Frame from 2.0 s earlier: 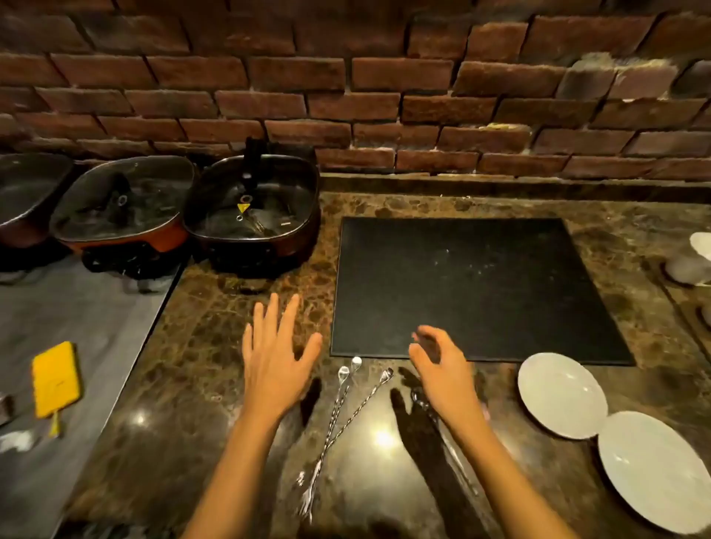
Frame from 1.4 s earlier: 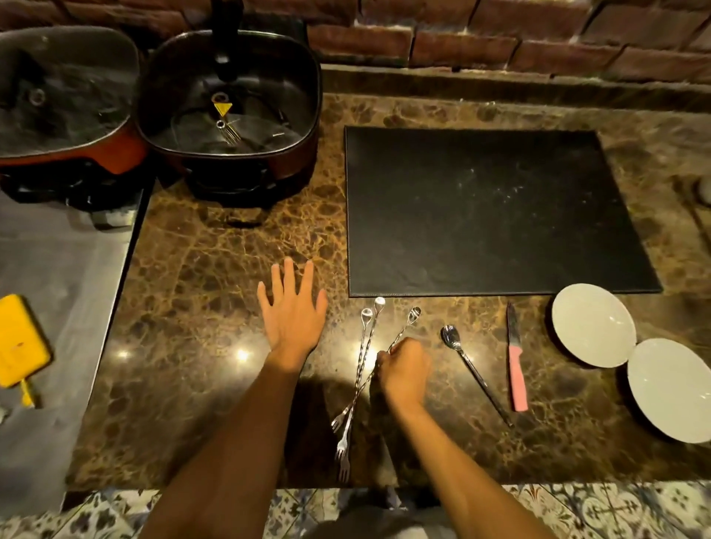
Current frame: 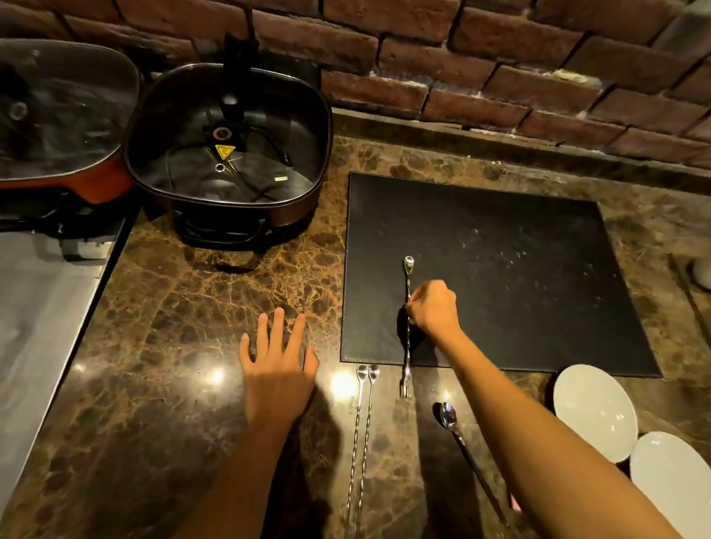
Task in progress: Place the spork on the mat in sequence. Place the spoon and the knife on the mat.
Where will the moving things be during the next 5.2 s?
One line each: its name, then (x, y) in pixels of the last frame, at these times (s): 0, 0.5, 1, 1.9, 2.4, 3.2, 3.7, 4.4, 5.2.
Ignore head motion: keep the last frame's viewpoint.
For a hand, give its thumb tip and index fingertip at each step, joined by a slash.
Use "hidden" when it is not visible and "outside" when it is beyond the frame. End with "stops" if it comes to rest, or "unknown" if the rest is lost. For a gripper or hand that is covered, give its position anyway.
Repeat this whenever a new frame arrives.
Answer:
long twisted metal spork: (367, 445) (367, 445) (371, 465) (386, 320) stops
long twisted metal spork: (355, 445) (355, 445) (355, 445) (355, 445) (355, 448) (354, 308) stops
metal spoon: (469, 458) (469, 458) (469, 458) (469, 458) (469, 458) (464, 454) (461, 451) (468, 377) (447, 308)
left hand: (302, 347)/(294, 317) (302, 346)/(294, 318) (305, 349)/(294, 317) (298, 344)/(289, 312) (302, 345)/(293, 317) (304, 348)/(293, 317) (345, 375)/(340, 338) (434, 492)/(444, 446) (424, 497)/(439, 447)
right hand: (417, 304)/(411, 306) (385, 388)/(384, 392) (385, 437)/(376, 439) (370, 374)/(366, 377) (366, 413)/(362, 418) (365, 281)/(368, 288) (455, 431)/(464, 428) (478, 372)/(474, 373) (455, 300)/(462, 303)

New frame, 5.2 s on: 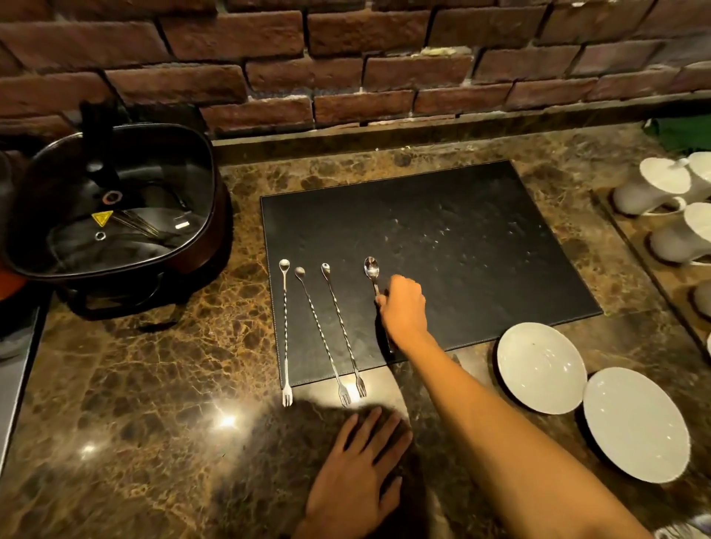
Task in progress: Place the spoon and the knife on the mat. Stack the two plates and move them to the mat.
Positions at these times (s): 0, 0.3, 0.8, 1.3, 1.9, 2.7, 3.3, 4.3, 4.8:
pink-handled knife: (445, 424) (445, 424) (474, 416) (438, 296) stops
white plate: (541, 368) (541, 368) (541, 368) (541, 368) (541, 368) (541, 368) (541, 368) (573, 339) (560, 282)
white plate: (637, 425) (637, 425) (637, 425) (637, 425) (637, 425) (619, 422) (548, 362) (553, 341) (542, 285)
left hand: (393, 500)/(402, 445) (404, 486)/(413, 438) (424, 449)/(437, 407) (427, 447)/(433, 405) (421, 429)/(433, 400) (610, 446)/(602, 436) (530, 386)/(525, 370) (531, 357)/(553, 334) (516, 295)/(518, 292)
right hand: (382, 296)/(391, 297) (453, 394)/(462, 389) (463, 409)/(467, 413) (439, 294)/(443, 293) (527, 323)/(529, 321) (684, 427)/(662, 406) (604, 361)/(580, 347) (594, 343)/(582, 338) (579, 285)/(570, 282)

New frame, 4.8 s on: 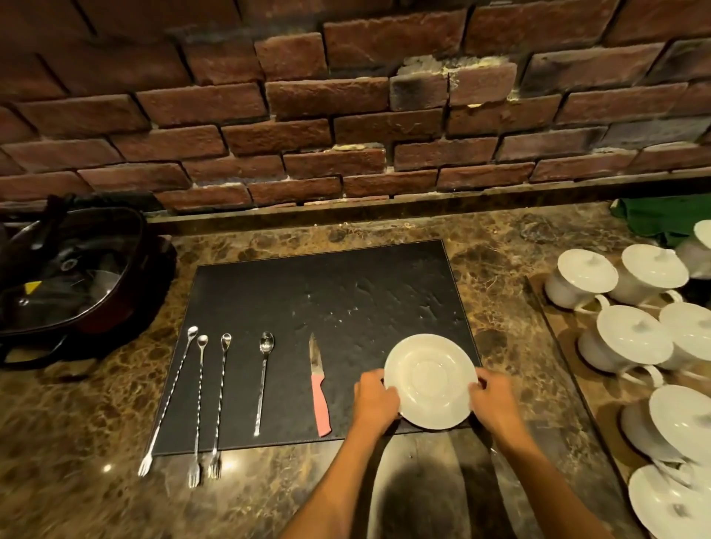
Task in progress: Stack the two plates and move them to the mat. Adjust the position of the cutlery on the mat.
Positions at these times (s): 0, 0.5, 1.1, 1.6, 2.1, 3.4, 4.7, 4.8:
long twisted metal spork: (199, 409) (199, 409) (199, 409) (199, 409) (199, 409) (187, 387) (187, 380) (187, 380)
long twisted metal spork: (169, 399) (169, 399) (169, 399) (169, 399) (175, 382) stops
white plate: (430, 383) hidden hidden (334, 389) (334, 389) (334, 389) hidden hidden
left hand: (392, 390)/(400, 386) (217, 425)/(230, 411) (104, 410)/(110, 383) (117, 409)/(112, 379) stops
right hand: (471, 386)/(457, 382) (412, 454)/(409, 471) (173, 414)/(158, 412) (173, 383)/(176, 386) (178, 364)/(184, 366) (192, 374)/(191, 378) (191, 364)/(191, 370) (192, 365)/(191, 371)

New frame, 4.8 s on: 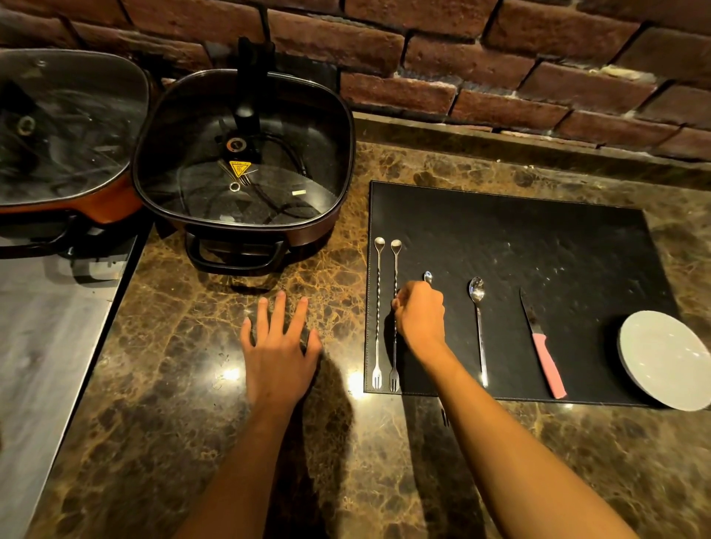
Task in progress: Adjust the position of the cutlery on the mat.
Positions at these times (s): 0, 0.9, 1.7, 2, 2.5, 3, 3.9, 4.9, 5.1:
long twisted metal spork: (437, 346) (440, 344) (419, 320) stops
metal spoon: (480, 331) (480, 331) (480, 331) (480, 331) (480, 331) (480, 331) (480, 331) (464, 321) (464, 321)
left hand: (309, 331)/(297, 299) (307, 332)/(296, 301) (309, 332)/(297, 302) (309, 332)/(297, 302) (308, 331)/(297, 302) (308, 333)/(295, 302) (474, 480)/(476, 438) (484, 494)/(493, 447) (538, 499)/(525, 456)
right hand: (407, 300)/(401, 306) (442, 326)/(439, 328) (422, 300)/(422, 304) (422, 301)/(420, 304) (422, 300)/(422, 303) (419, 298)/(422, 304) (481, 332)/(486, 333) (529, 333)/(539, 338) (537, 349)/(550, 349)

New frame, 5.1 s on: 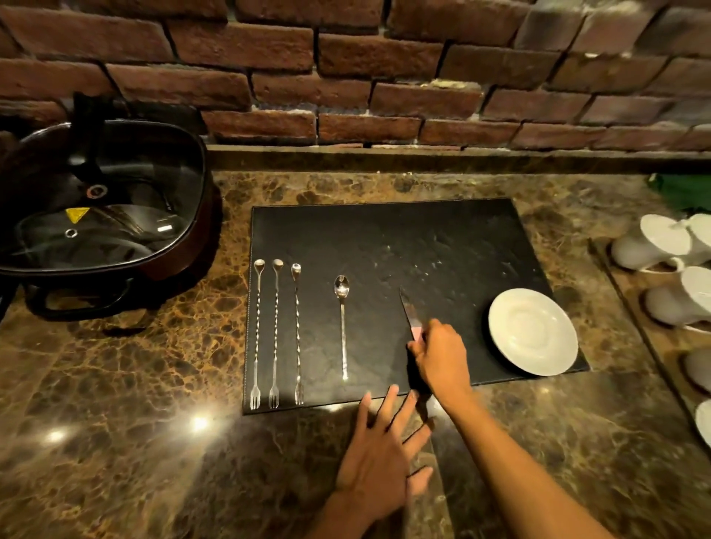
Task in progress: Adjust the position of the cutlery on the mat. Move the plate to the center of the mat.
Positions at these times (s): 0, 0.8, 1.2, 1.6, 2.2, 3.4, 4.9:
pink-handled knife: (420, 338) (397, 322) stops
white plate: (533, 331) (533, 331) (533, 331) (533, 331) (533, 331) (533, 331) (481, 306)
left hand: (422, 489)/(418, 448) (427, 477)/(423, 433) (424, 483)/(416, 449) (421, 486)/(412, 457) (423, 472)/(422, 428) (433, 469)/(431, 426) (474, 315)/(459, 297)
right hand: (413, 341)/(425, 340) (397, 316)/(401, 322) (359, 319)/(351, 300) (356, 317)/(349, 300) (429, 330)/(421, 317) (486, 361)/(475, 354) (512, 313)/(506, 297)

